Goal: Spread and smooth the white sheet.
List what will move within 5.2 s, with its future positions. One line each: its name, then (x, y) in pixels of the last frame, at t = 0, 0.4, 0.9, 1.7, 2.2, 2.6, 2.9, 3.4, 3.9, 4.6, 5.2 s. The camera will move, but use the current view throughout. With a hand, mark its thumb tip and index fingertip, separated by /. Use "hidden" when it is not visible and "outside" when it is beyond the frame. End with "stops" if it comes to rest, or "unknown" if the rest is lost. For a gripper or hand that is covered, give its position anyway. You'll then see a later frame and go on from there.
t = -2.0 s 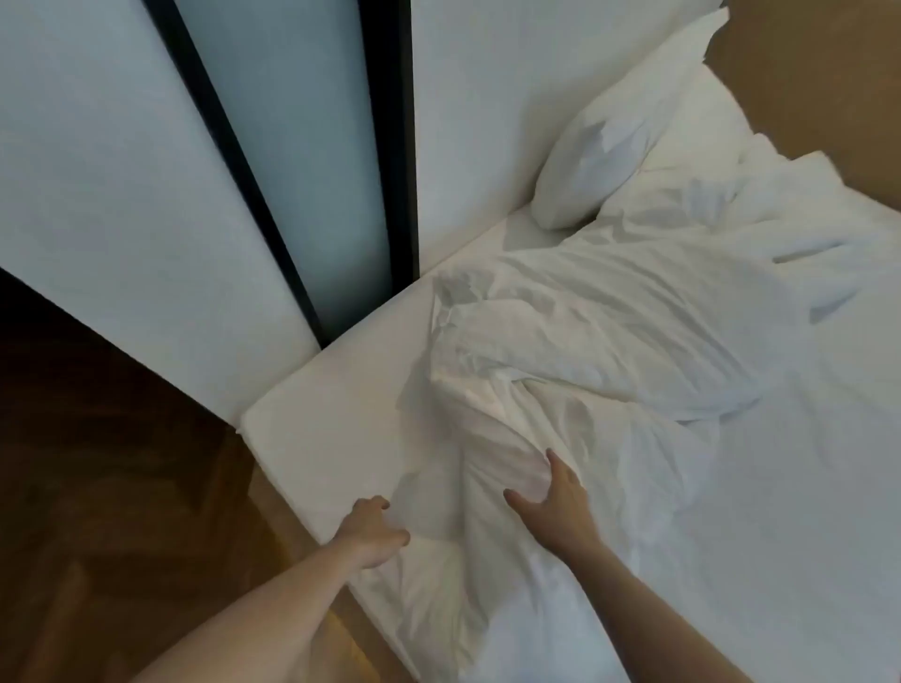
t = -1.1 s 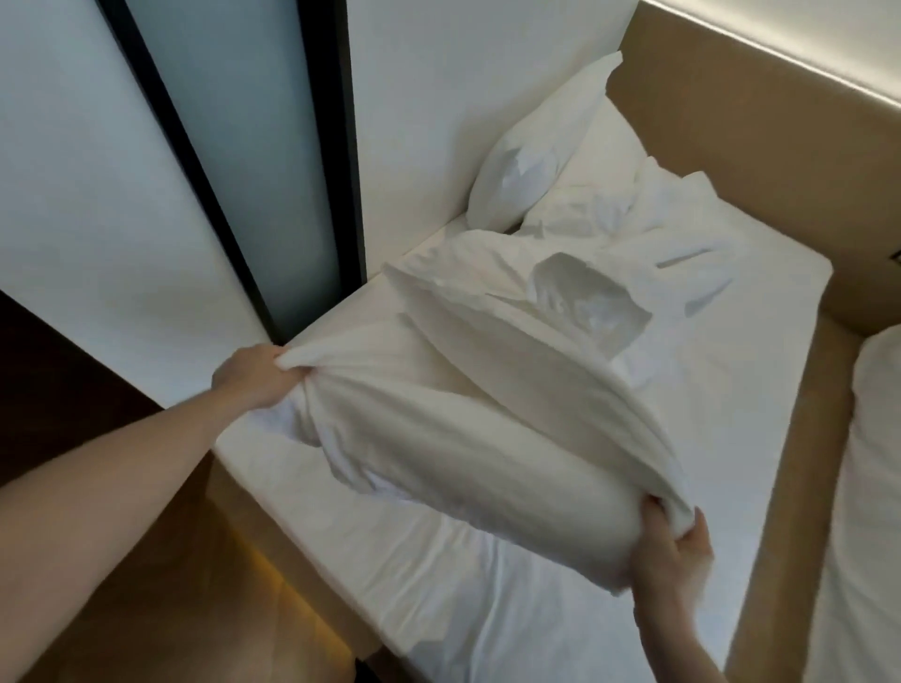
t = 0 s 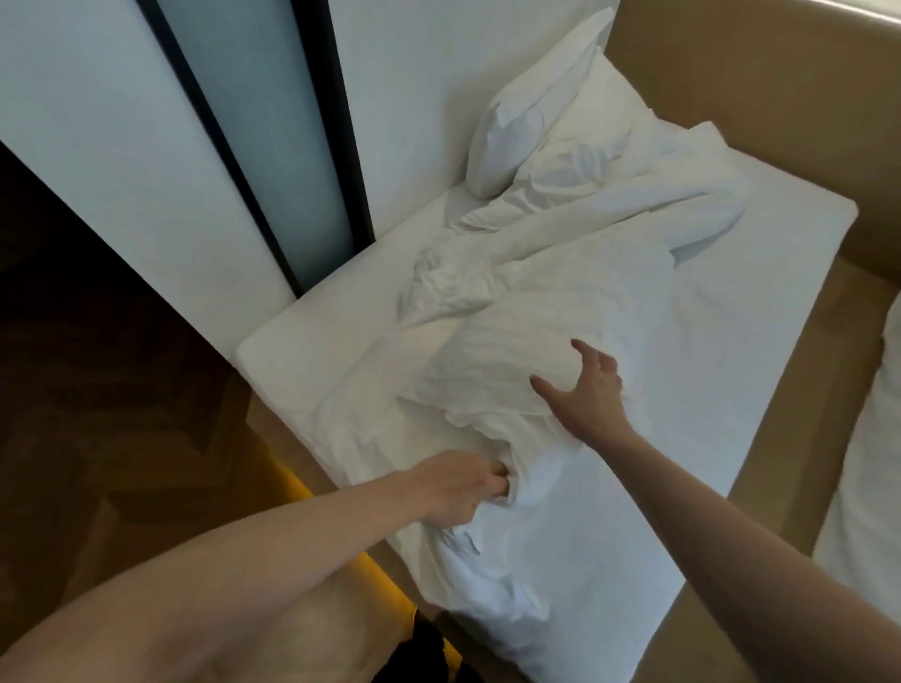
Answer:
white duvet sheet: (528, 331) (521, 334) (564, 349) (671, 448) (554, 364) (554, 364) (554, 364) (522, 341) (534, 336) (431, 328) (464, 345)
left hand: (468, 489)/(505, 491) (461, 504)/(486, 510) (460, 439)/(469, 430) (518, 521)/(531, 508) (587, 626)/(578, 603) (360, 453)/(348, 440) (312, 388)/(305, 388) (351, 399)/(349, 417) (362, 405)/(359, 397) (238, 338)/(230, 327) (276, 412)/(258, 419)
right hand: (532, 379)/(574, 344) (522, 443)/(539, 428) (649, 429)/(675, 455) outside (714, 655)/(704, 610) (524, 490)/(528, 443) (418, 386)/(433, 355) (381, 356)/(391, 343) (417, 371)/(425, 368) (306, 213)/(308, 209) (345, 399)/(354, 372)

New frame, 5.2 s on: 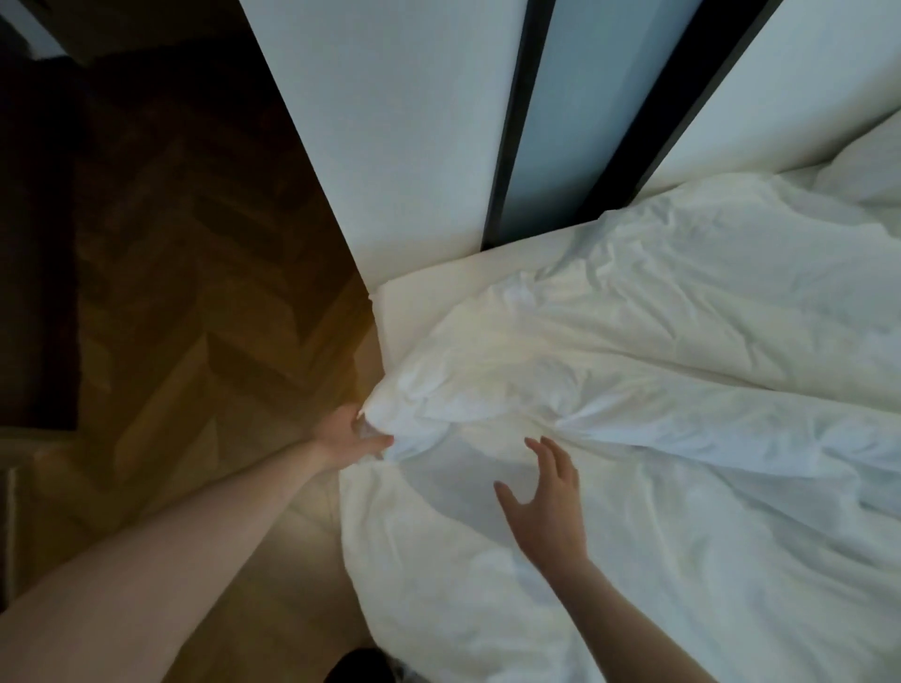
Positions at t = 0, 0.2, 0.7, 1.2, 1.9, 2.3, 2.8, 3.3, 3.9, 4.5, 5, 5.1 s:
white duvet sheet: (655, 415) (644, 425) (648, 471) (771, 597) (805, 551) (805, 551) (846, 515) (777, 507) (813, 571) (751, 483) (697, 468) (697, 468)
left hand: (399, 441)/(371, 419) (399, 429)/(379, 426) (420, 567)/(410, 534) outside (621, 677)/(590, 652) (648, 454)/(591, 404) (608, 418)/(612, 426) (456, 582)/(442, 569) (645, 415)/(626, 391) (353, 388)/(345, 398) (429, 375)/(400, 340) (443, 359)/(399, 320)
right hand: (500, 489)/(529, 447) (463, 620)/(496, 598) outside outside outside (686, 580)/(730, 551) (737, 498)/(769, 489) (638, 511)/(670, 495) outside/(758, 650) (727, 563)/(723, 536) (592, 490)/(644, 447) (579, 452)/(637, 426)

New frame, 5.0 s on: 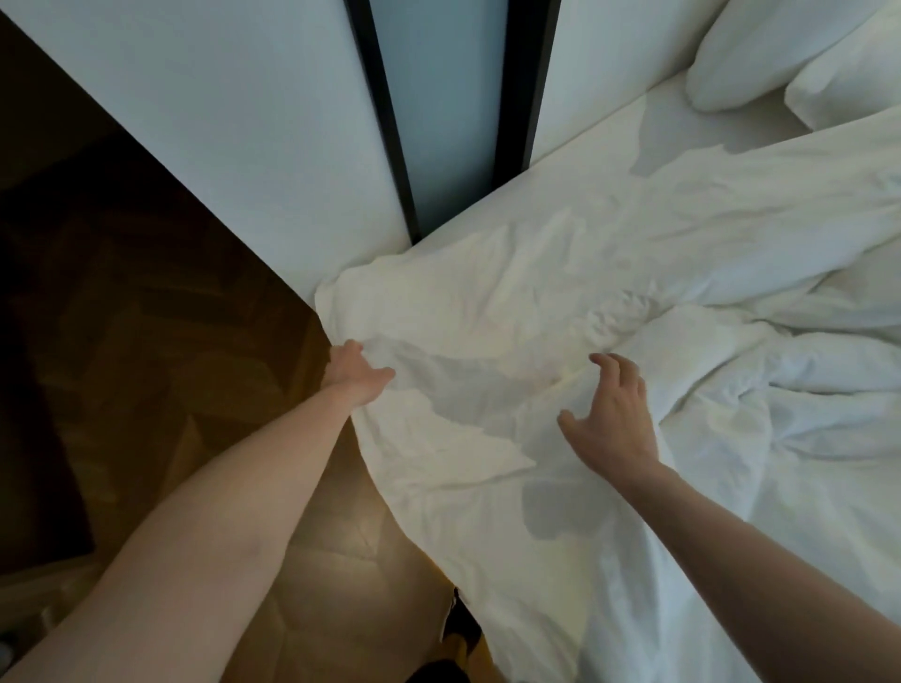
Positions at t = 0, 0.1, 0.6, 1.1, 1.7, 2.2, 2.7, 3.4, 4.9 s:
white duvet sheet: (648, 366) (648, 366) (588, 346) (562, 349) (551, 338) (542, 316) (517, 312) (491, 322) (731, 509)
left hand: (394, 369)/(359, 348) (403, 351)/(353, 331) (368, 346)/(370, 368) (359, 378)/(347, 384) (429, 336)/(384, 307) (406, 312)/(401, 313) (415, 325)/(373, 300) (290, 327)/(266, 337) outside
right hand: (562, 415)/(596, 361) (544, 387)/(589, 347) (604, 296)/(617, 296) (573, 303)/(579, 310) (544, 218)/(560, 189) (562, 184)/(551, 180) (502, 258)/(521, 233) (491, 316)/(506, 288) outside

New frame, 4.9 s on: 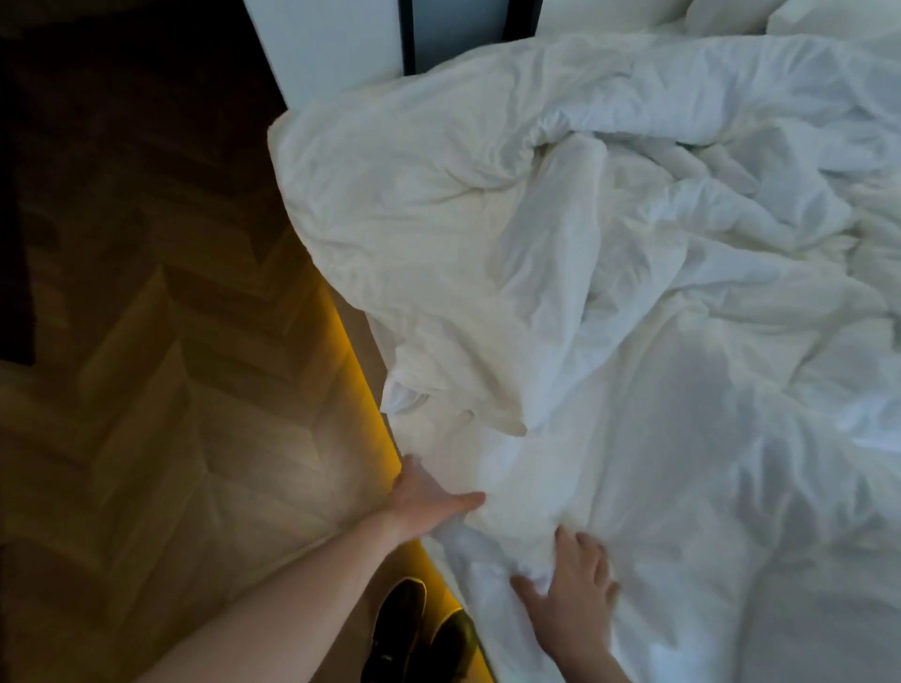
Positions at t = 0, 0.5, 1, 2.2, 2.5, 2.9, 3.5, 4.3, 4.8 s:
white duvet sheet: (633, 310) (650, 359) (763, 491) outside outside outside outside outside outside
left hand: (489, 494)/(422, 456) (517, 572)/(497, 591) outside outside outside outside unknown
right hand: (506, 583)/(553, 533) (626, 656)/(624, 680) outside outside outside outside outside outside unknown

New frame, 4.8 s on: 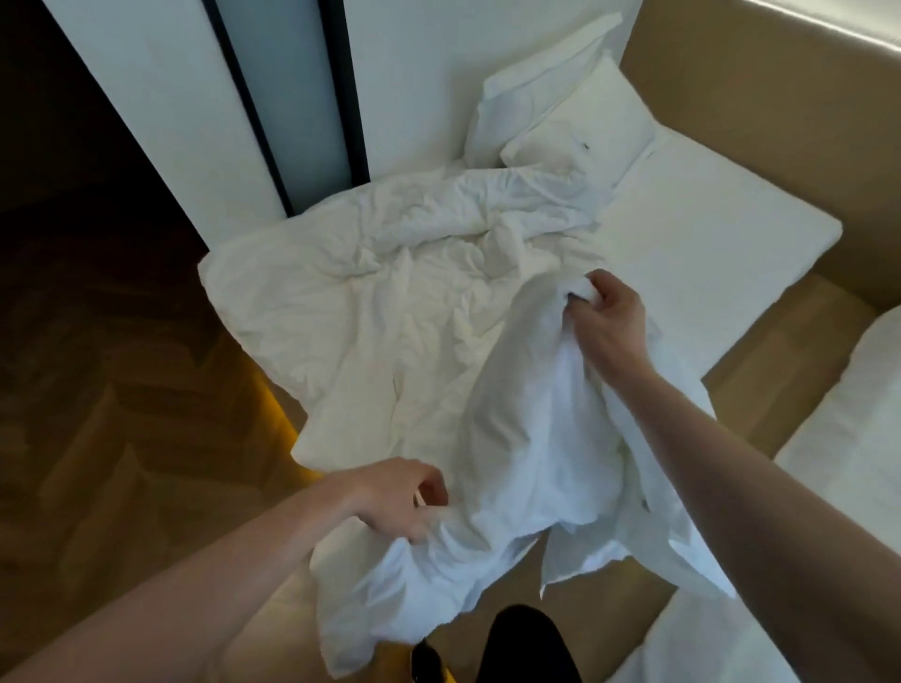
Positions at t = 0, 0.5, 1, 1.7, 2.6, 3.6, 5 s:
white duvet sheet: (465, 359) (488, 347) (573, 318) (849, 110) (810, 54) (584, 201) (639, 141)
left hand: (433, 543)/(449, 504) (506, 333)/(500, 334) (585, 305)/(591, 299) outside outside/(865, 117) (624, 181)/(604, 157) (632, 106)/(606, 84)
right hand: (576, 306)/(579, 310) (616, 417)/(670, 374) (752, 372)/(740, 366) outside outside (661, 190)/(653, 186) (685, 86)/(688, 80)

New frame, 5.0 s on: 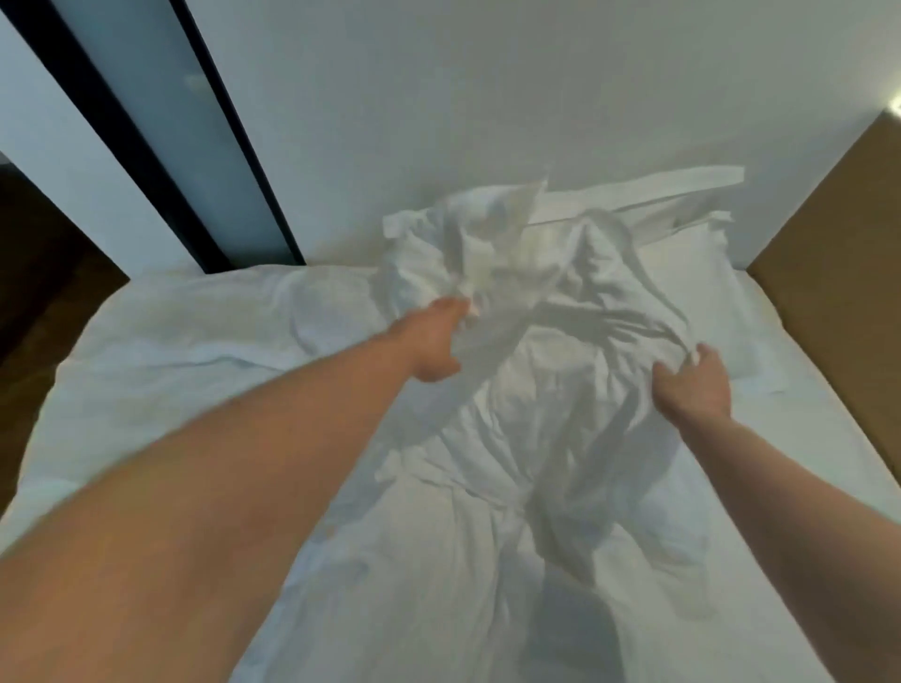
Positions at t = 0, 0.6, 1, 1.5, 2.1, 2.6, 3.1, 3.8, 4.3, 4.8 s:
white duvet sheet: (436, 437) (410, 480) (472, 448) (492, 440) (416, 522) (416, 522) (446, 596) (615, 497) (460, 421) (460, 421)
left hand: (465, 367)/(462, 306) (439, 484)/(425, 442) (565, 434)/(512, 438) (562, 272)/(562, 290) (445, 628)/(437, 609) outside outside outside (553, 631)/(526, 588) (298, 555)/(256, 573)
right hand: (659, 367)/(693, 354) (619, 531)/(658, 499) (584, 547)/(640, 532) (680, 531)/(676, 534) (634, 646)/(664, 603) outside outside outside (888, 587)/outside (461, 609)/(488, 627)

